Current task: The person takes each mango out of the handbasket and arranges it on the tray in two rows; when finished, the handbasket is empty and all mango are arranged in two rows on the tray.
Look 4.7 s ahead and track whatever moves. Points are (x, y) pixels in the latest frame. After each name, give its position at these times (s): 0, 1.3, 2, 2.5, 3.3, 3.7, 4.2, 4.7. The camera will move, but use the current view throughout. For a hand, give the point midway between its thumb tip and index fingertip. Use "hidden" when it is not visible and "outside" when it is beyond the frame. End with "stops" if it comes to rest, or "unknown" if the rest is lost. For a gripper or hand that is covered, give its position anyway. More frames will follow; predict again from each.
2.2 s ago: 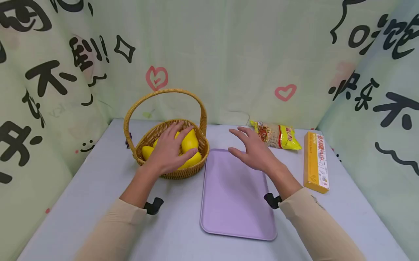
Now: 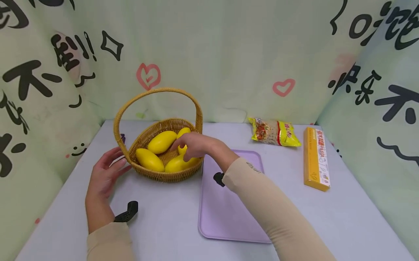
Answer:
yellow mango: (180, 164) (177, 162) (180, 153) (190, 148) (210, 149) (218, 153) (220, 165) (218, 165)
right hand: (186, 155) (185, 159) (185, 149) (197, 142) (217, 139) (224, 143) (225, 154) (222, 157)

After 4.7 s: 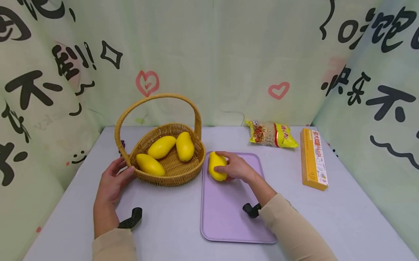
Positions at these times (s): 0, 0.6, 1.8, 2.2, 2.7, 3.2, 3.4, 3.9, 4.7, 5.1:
yellow mango: (218, 167) (216, 167) (209, 157) stops
right hand: (221, 160) (223, 160) (218, 154) (212, 144) (197, 139) (185, 139) (184, 140) (184, 145) stops

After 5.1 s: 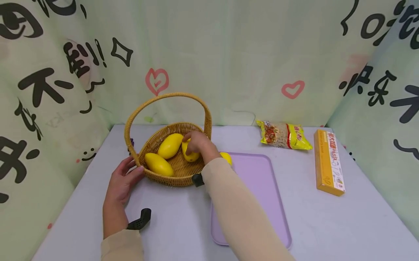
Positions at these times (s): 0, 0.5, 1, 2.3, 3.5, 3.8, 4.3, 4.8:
yellow mango: (191, 149) (187, 144) (184, 140) (209, 143) (248, 156) (250, 164) (251, 168) (251, 168)
right hand: (191, 147) (188, 139) (186, 138) (210, 145) (248, 155) (250, 163) stops

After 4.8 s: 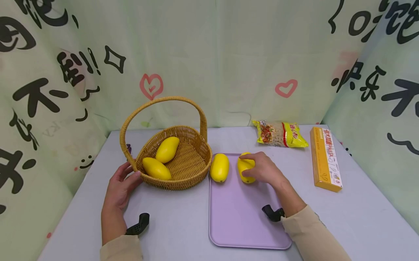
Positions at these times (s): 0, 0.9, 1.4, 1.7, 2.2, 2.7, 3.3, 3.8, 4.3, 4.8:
right hand: (247, 166) (241, 151) (231, 141) (224, 138) (209, 134) (192, 135) (182, 134) (177, 134) (171, 142) (168, 149)

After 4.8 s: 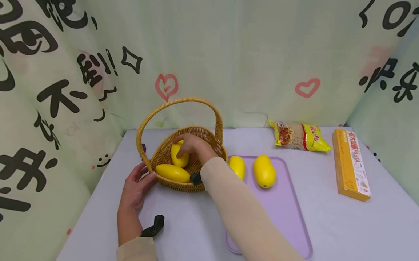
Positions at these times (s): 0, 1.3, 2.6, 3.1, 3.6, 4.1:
yellow mango: (180, 154) (186, 144) (210, 150) (227, 155) (237, 169) (242, 189)
right hand: (182, 150) (189, 139) (213, 148) (231, 152) (240, 167) (245, 185)

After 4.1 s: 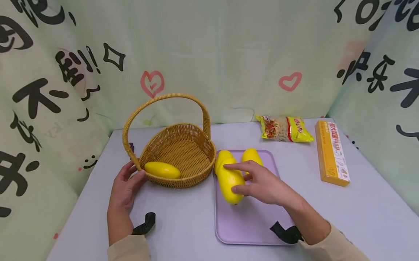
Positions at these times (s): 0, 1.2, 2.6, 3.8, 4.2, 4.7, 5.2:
yellow mango: (230, 181) (228, 206) stops
right hand: (233, 177) (229, 202) (230, 196) (210, 163) (197, 159) (182, 153) (174, 152)

